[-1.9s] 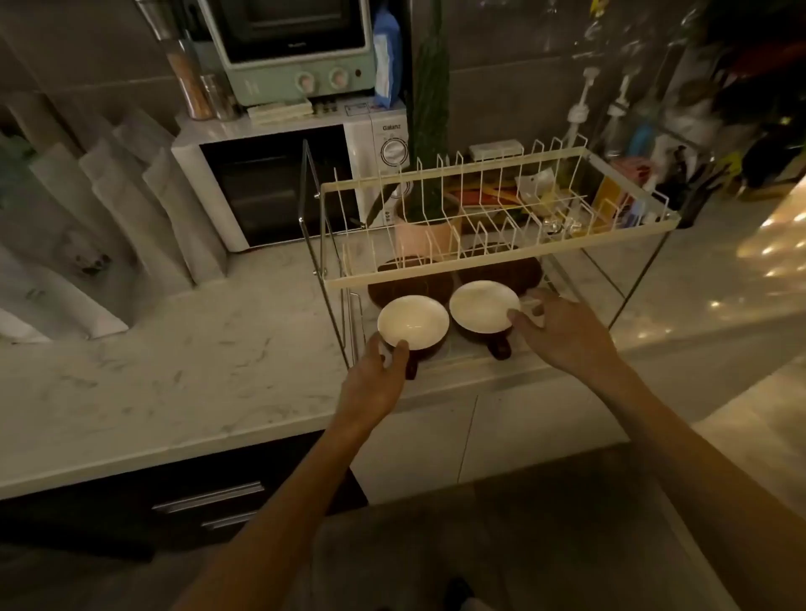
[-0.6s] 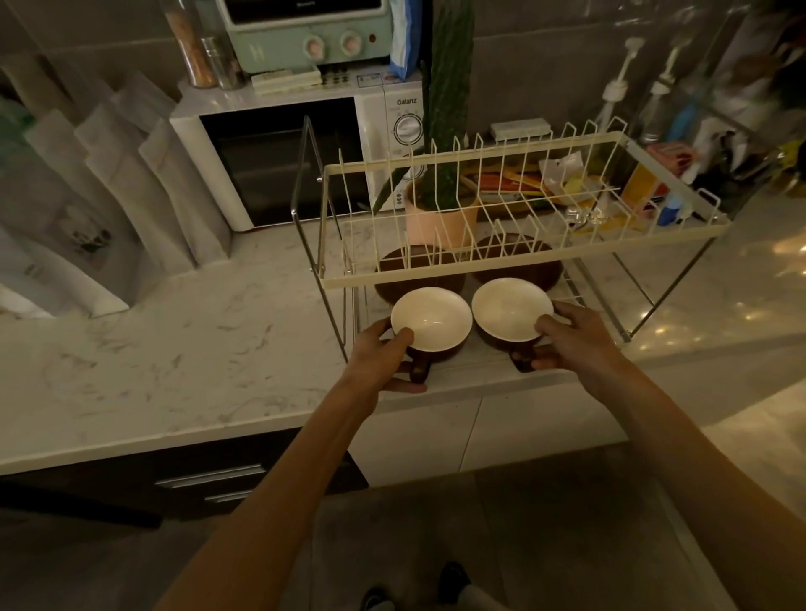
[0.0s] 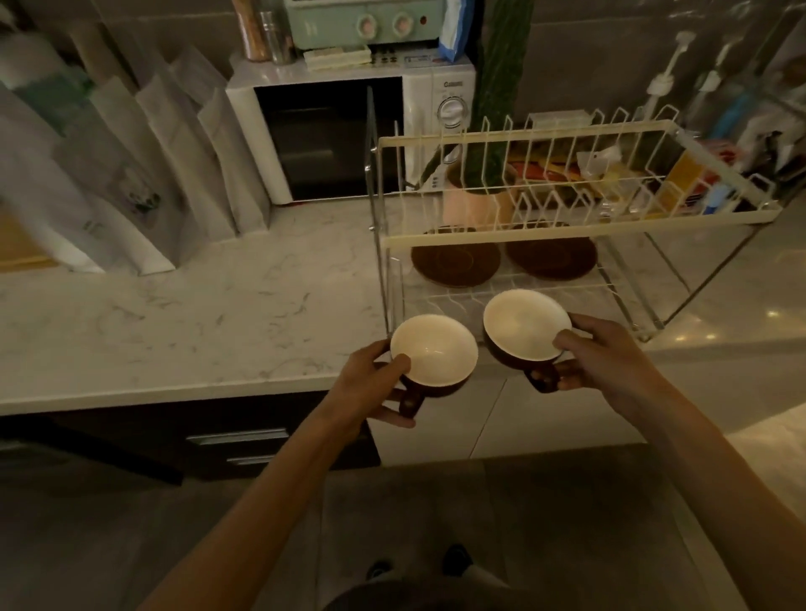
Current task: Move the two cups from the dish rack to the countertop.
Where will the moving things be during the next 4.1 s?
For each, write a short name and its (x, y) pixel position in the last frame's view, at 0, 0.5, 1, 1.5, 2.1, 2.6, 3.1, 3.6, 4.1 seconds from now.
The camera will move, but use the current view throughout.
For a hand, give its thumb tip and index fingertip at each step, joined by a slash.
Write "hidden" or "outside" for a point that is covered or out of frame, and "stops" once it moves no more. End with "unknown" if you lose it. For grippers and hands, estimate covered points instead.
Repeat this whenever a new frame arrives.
brown cup with white interior: (433, 354) (319, 400) (194, 413) (146, 353) (132, 326) stops
brown cup with white interior: (526, 330) (408, 364) (294, 373) (237, 324) (208, 298) (202, 293) stops
left hand: (411, 360)/(403, 336) (290, 416)/(292, 394) (172, 438)/(174, 421) (132, 375)/(122, 368) (126, 344)/(117, 344) (120, 337)/(111, 339) (119, 337)/(107, 339) (109, 315)/(90, 310) (260, 367)/(265, 331)
right hand: (554, 344)/(551, 315) (438, 370)/(429, 336) (321, 373)/(320, 341) (261, 324)/(267, 306) (228, 299)/(233, 288) (219, 297)/(227, 287) (218, 295)/(225, 284) (218, 282)/(239, 273) (272, 350)/(279, 317)

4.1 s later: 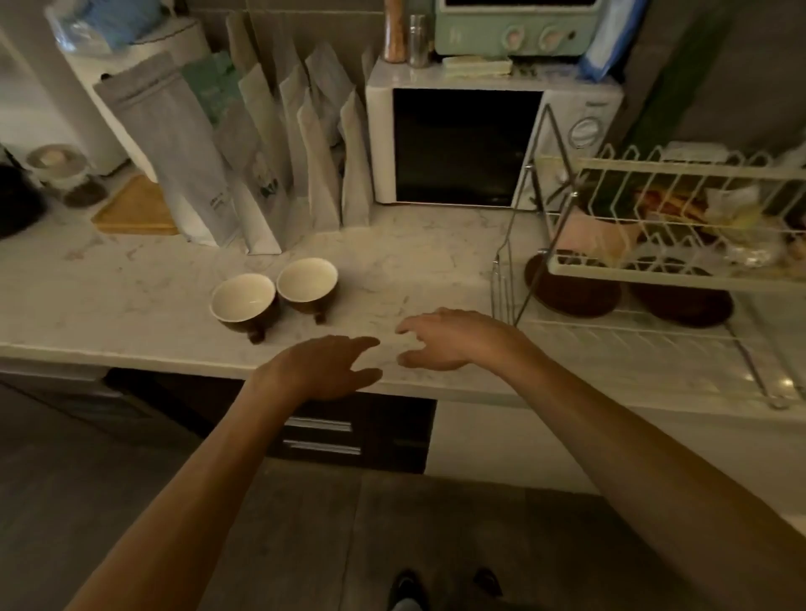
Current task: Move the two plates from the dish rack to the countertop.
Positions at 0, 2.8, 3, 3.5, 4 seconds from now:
round brown saucer: (573, 286) (574, 299) (581, 311) (583, 363) (515, 404)
left hand: (382, 372)/(381, 335) (549, 315)/(539, 287) (557, 323)/(545, 293) (545, 373)/(553, 342) (475, 404)/(481, 367)
right hand: (395, 357)/(395, 323) (633, 290)/(647, 304) (628, 285)/(627, 292) (633, 345)/(633, 359) (566, 387)/(573, 402)

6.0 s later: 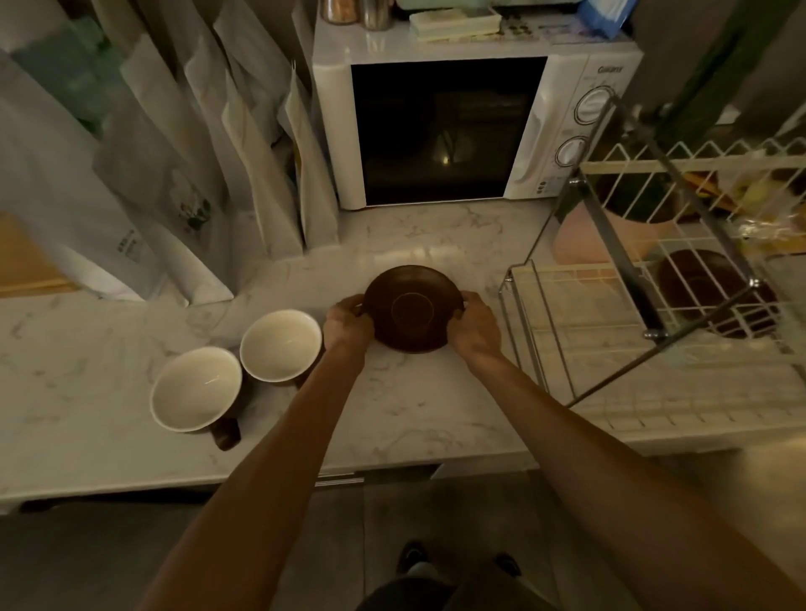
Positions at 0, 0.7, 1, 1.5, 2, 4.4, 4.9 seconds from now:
round brown saucer: (715, 294) (715, 294) (715, 294) (715, 294) (715, 294) hidden (707, 324)
left hand: (368, 315)/(371, 299) (366, 305)/(364, 291) (376, 303)/(358, 293) (398, 348)/(382, 321) (512, 501)/(503, 442) unknown
right hand: (455, 312)/(460, 293) (452, 305)/(457, 287) (455, 301)/(464, 287) (436, 317)/(433, 302) (522, 473)/(490, 436) unknown

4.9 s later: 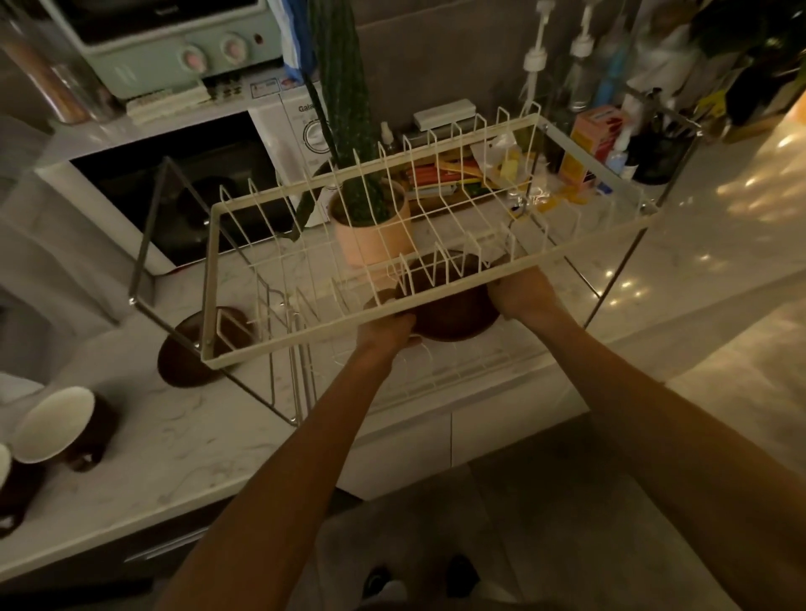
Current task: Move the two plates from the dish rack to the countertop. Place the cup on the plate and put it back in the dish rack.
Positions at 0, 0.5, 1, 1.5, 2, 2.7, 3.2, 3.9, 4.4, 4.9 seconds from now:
round brown saucer: (448, 296) (428, 341) (381, 439) (277, 515) (195, 495) (207, 444) (206, 439) (197, 440) stops
left hand: (411, 320)/(410, 304) (382, 361)/(373, 327) (329, 457)/(322, 416) (227, 518)/(226, 485) (143, 494)/(147, 465) (155, 449)/(168, 434) (149, 452)/(151, 433) (35, 488)/(40, 481) (42, 453)/(50, 453) (48, 444)/(44, 444)
right hand: (489, 272)/(495, 284) (468, 318)/(483, 328) (421, 413)/(432, 427) (320, 487)/(325, 501) (245, 469)/(236, 486) (255, 414)/(266, 414) (250, 410)/(270, 404) (64, 405)/(100, 389) (67, 404)/(94, 390) (91, 397)/(106, 386)

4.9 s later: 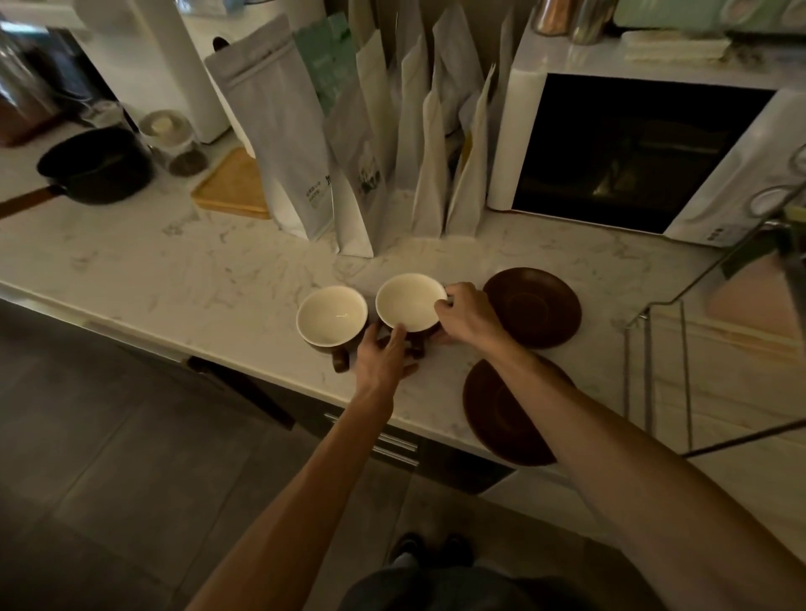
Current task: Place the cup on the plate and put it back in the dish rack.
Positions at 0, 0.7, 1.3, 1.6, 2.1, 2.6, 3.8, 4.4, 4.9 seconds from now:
brown cup with white interior: (332, 320) (332, 320) (332, 320) (332, 320) (332, 320) (332, 320) (334, 321) (364, 314) (457, 344)
brown cup with white interior: (411, 307) (523, 285) (542, 291) (539, 293) stops
left hand: (403, 324)/(383, 317) (495, 287)/(488, 269) (516, 291)/(509, 272) (514, 296)/(507, 277) (511, 294)/(500, 277) (478, 279)/(475, 263) (304, 321)/(300, 311) (329, 305)/(331, 291) (422, 331)/(424, 312)
right hand: (439, 303)/(440, 295) (556, 289)/(549, 288) (575, 298)/(570, 294) (575, 301)/(566, 299) (567, 297)/(563, 295) (548, 263)/(572, 251) (364, 301)/(363, 291) (395, 305)/(395, 291) (498, 340)/(491, 329)

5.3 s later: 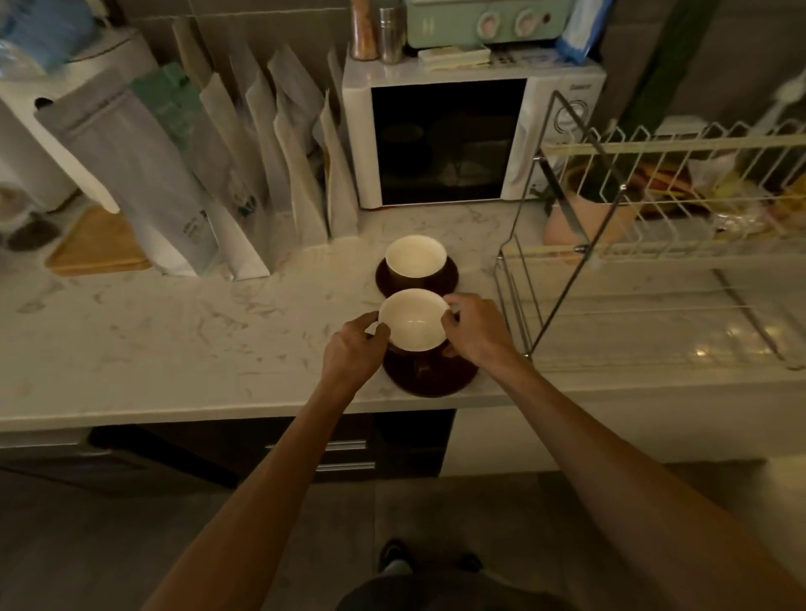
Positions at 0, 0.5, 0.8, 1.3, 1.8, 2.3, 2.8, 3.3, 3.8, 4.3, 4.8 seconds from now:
brown cup with white interior: (414, 325) (430, 335) (427, 339) (427, 341) (427, 339) (428, 340) (429, 342) (426, 369) (501, 415) (610, 422) (697, 348)
round brown saucer: (429, 362) (429, 362) (429, 362) (429, 362) (429, 362) (430, 361) (430, 365) (426, 391) (497, 435) (595, 442) (678, 371)
left hand: (384, 322)/(382, 307) (400, 330)/(399, 316) (396, 334)/(395, 320) (397, 336)/(395, 322) (399, 334)/(395, 322) (397, 337)/(392, 331) (404, 342)/(396, 334) (398, 368)/(389, 354) (467, 409)/(463, 398) (579, 416)/(564, 401) (667, 335)/(646, 330)
right hand: (445, 312)/(441, 299) (462, 326)/(456, 311) (458, 329)/(450, 316) (459, 329)/(451, 315) (455, 321)/(454, 314) (458, 322)/(457, 320) (460, 324)/(455, 320) (463, 350)/(458, 341) (547, 402)/(540, 390) (661, 415)/(648, 403) (755, 334)/(730, 334)

